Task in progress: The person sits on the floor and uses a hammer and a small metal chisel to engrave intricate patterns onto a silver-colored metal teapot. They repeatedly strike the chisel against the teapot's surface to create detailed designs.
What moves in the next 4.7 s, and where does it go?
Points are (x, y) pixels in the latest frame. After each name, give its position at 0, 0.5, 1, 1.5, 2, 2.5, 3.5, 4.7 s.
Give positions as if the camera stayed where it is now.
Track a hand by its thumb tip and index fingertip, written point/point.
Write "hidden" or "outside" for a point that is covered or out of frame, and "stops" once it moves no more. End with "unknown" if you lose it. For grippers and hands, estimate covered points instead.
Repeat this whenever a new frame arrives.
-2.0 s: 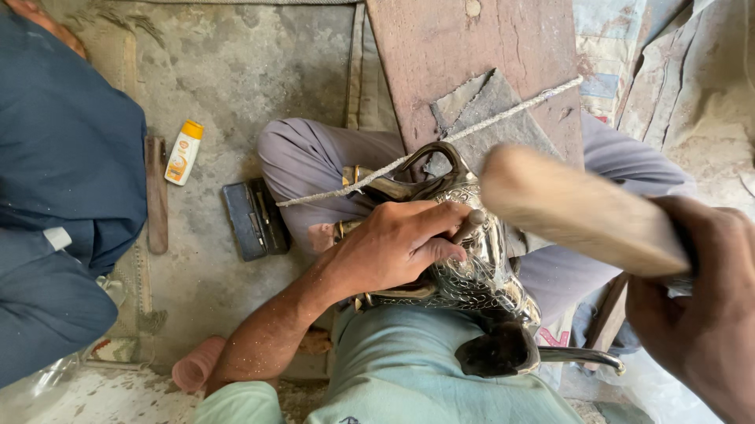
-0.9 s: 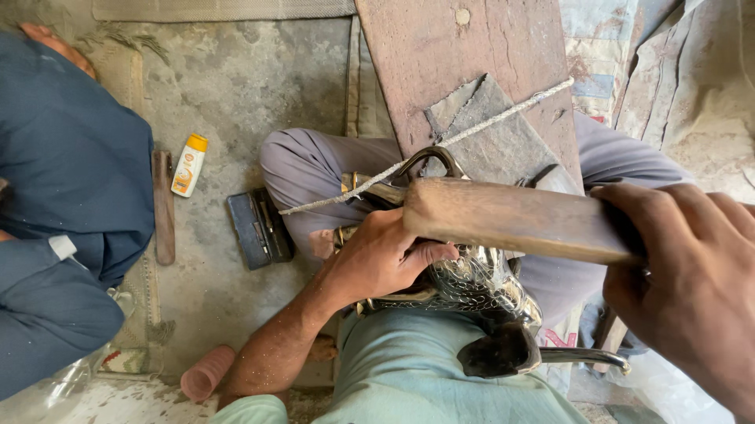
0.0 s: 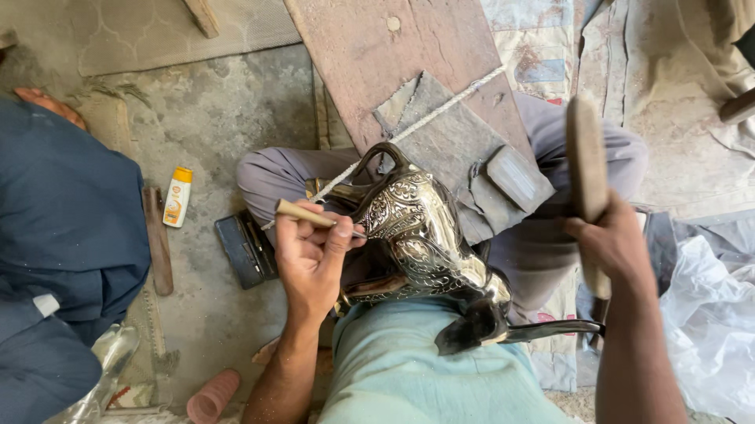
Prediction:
wooden mallet stick: (589, 194) (566, 185) (563, 184) (540, 184) stops
small wooden-handled chisel: (321, 220) (336, 238) (438, 220) (529, 263) (526, 223) (547, 223) (532, 195) (492, 203)
grey sharpening stone: (518, 178) (518, 178) (518, 178) (518, 178) (510, 197) (484, 191) (472, 188) (470, 202)
grey cloth rag: (454, 147) (454, 147) (454, 147) (454, 147) (454, 147) (438, 175) (450, 174) (464, 157)
engraved metal animal figurine: (419, 241) (419, 241) (445, 255) (425, 221) stops
left hand: (346, 224)/(322, 209) (355, 239)/(334, 220) (453, 233)/(438, 199) (523, 266)/(515, 257) (465, 134)/(477, 113) (454, 201)/(498, 164) (448, 198)/(479, 167) (444, 211)/(478, 178)
right hand: (566, 218)/(583, 196) (548, 217)/(567, 192) (547, 221)/(569, 195) (549, 294)/(545, 236) (496, 222)/(530, 187) (525, 230)/(543, 217) (502, 201)/(509, 208) (470, 204)/(507, 206)

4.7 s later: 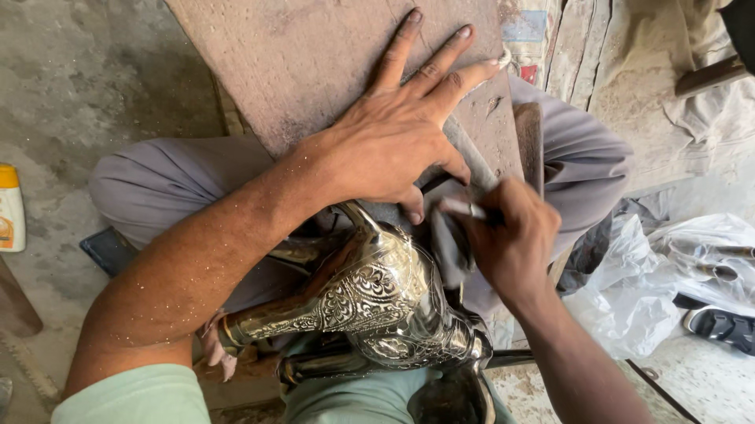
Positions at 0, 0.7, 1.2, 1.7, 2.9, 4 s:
small wooden-handled chisel: (474, 211) (488, 231) (453, 203) (506, 223) (486, 255) (474, 215)
grey sharpening stone: (446, 212) (452, 208) (443, 199) (455, 214) stops
grey cloth rag: (454, 188) (473, 174) (467, 168) (485, 184) (492, 164) (481, 186)
left hand: (411, 223)/(459, 178) (414, 223)/(460, 178) (418, 210)/(463, 176) (418, 222)/(466, 176) (428, 216)/(469, 172) (423, 217)/(468, 173)
right hand: (445, 209)/(494, 217) (455, 213)/(496, 219) (449, 219)/(479, 225) (504, 222)/(527, 222) (479, 275)/(489, 255) (484, 240)/(483, 226)

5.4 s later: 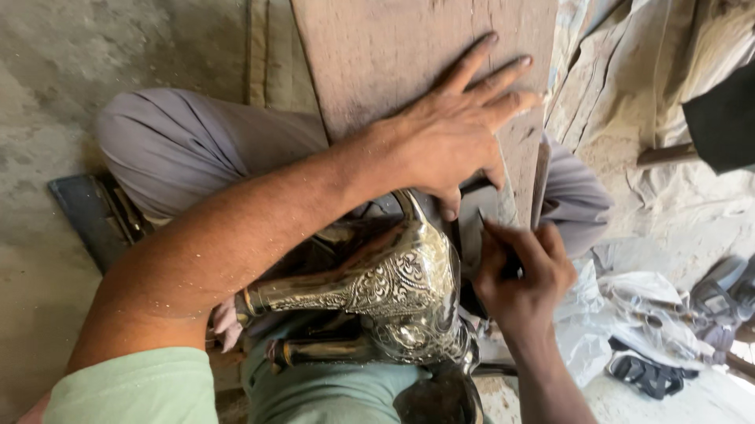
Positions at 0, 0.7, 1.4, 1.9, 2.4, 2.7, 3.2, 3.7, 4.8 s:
small wooden-handled chisel: (488, 228) (489, 249) (488, 257) (491, 229) (488, 260) (493, 219) (500, 279) (496, 267) (499, 249)
grey sharpening stone: (478, 220) (481, 221) (489, 221) (491, 217) (489, 219) (497, 208) (486, 220) (491, 218) (497, 216)
grey cloth rag: (505, 206) (510, 218) (518, 217) (519, 208) (514, 215) (516, 203) (514, 218) (519, 222) (524, 219)
left hand: (442, 223)/(491, 191) (440, 221)/(499, 191) (449, 219)/(506, 188) (449, 219)/(507, 186) (449, 218)/(502, 186) (454, 214)/(509, 188) (447, 218)/(500, 185) (451, 220)/(503, 187) (456, 218)/(505, 185)
right hand: (493, 245)/(492, 230) (495, 249)/(490, 239) (493, 257)/(493, 245) (498, 253)/(496, 243) (496, 255)/(494, 244) (501, 234)/(500, 221) (490, 277)/(499, 254) (495, 272)/(498, 254) (500, 248)/(501, 236)

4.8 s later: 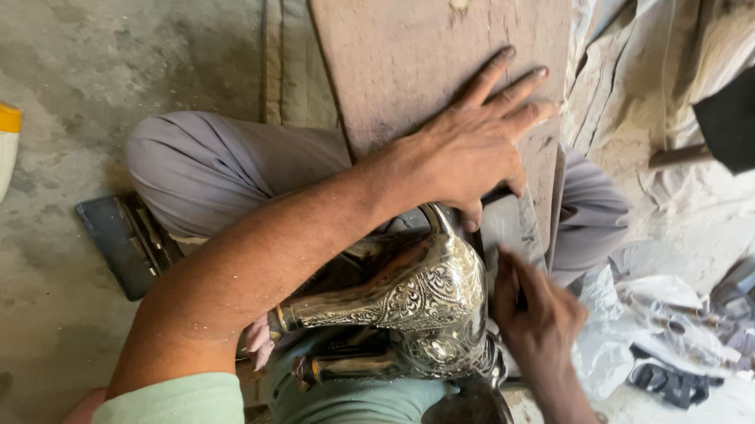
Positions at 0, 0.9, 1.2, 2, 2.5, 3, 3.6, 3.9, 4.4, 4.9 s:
small wooden-handled chisel: (505, 259) (521, 233) (522, 240) (524, 247) (517, 260) (521, 275) (519, 279) (516, 269) (518, 227) (511, 264)
grey cloth rag: (530, 230) (524, 210) (523, 214) (524, 221) (519, 225) (523, 230) (522, 229) (521, 228) (451, 237) (522, 233)
right hand: (506, 258)/(506, 246) (518, 253)/(518, 243) (519, 253)/(520, 248) (522, 252)/(523, 243) (515, 246)/(515, 235) (515, 286)/(521, 264) (510, 286)/(520, 264) (518, 272)/(521, 260) (523, 244)/(527, 237) (518, 248)/(522, 238)

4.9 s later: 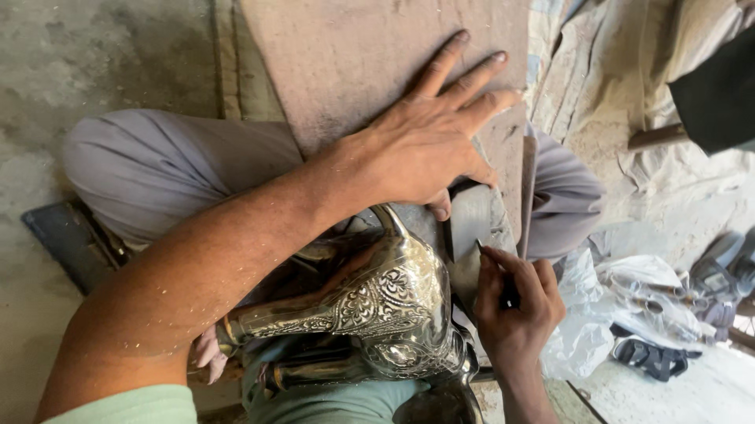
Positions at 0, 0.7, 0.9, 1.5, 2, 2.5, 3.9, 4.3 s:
small wooden-handled chisel: (486, 256) (489, 251) (495, 209) (487, 253) (494, 220) (496, 227) (630, 208) outside
grey cloth rag: (498, 221) (502, 220) (471, 270) (502, 217) (470, 269) (469, 268) (440, 216) (440, 216)
left hand: (440, 221)/(491, 188) (440, 217)/(491, 187) (442, 217)/(494, 186) (441, 218)/(493, 186) (440, 218)/(483, 184) (443, 219)/(490, 187) outside outside
right hand: (494, 238)/(497, 227) (499, 238)/(501, 229) (498, 236)/(499, 232) (497, 244)/(499, 236) (497, 235)/(499, 227) (498, 233)/(501, 225) (609, 199)/(604, 202) outside

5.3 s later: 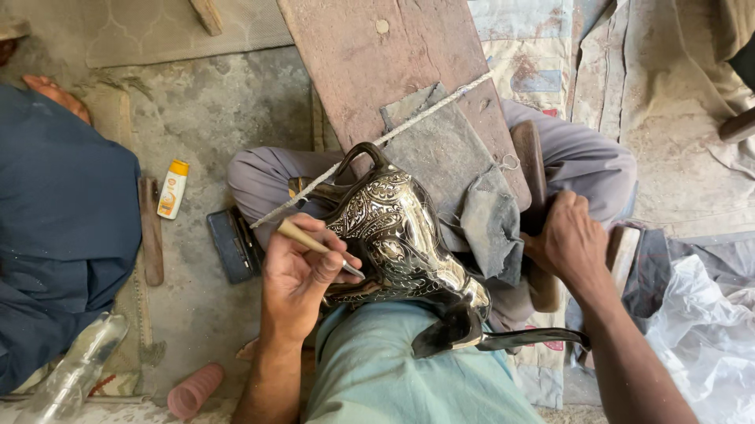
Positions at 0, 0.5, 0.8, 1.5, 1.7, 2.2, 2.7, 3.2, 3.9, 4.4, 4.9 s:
wooden mallet stick: (537, 212) (626, 192) (641, 169) (559, 188) (542, 196) (557, 165) (603, 118) (557, 156) (550, 185) (529, 183) (524, 185)
small wooden-handled chisel: (319, 247) (366, 226) (432, 219) (435, 225) (435, 227) (428, 220) (428, 221) (424, 219) (420, 220) (420, 225) (419, 230)
engraved metal animal figurine: (401, 241) (413, 240) (430, 261) (435, 267) (435, 268) (432, 265) (431, 266) (426, 264) stops
left hand: (331, 255)/(317, 228) (391, 245)/(378, 208) (446, 243)/(436, 207) (447, 241)/(438, 216) (447, 240)/(440, 212) (445, 238)/(439, 210) (444, 239)/(440, 207) (441, 238)/(436, 212) (437, 239)/(433, 211) (433, 240)/(431, 209) (433, 241)/(428, 217)
right hand: (518, 234)/(563, 210) (604, 245)/(664, 210) (622, 225)/(653, 186) (611, 214)/(608, 160) (607, 217)/(598, 170) (609, 204)/(597, 151) (616, 209)/(587, 153) (603, 205)/(551, 180) (593, 229)/(578, 165) (599, 221)/(582, 164) (590, 219)/(575, 172)

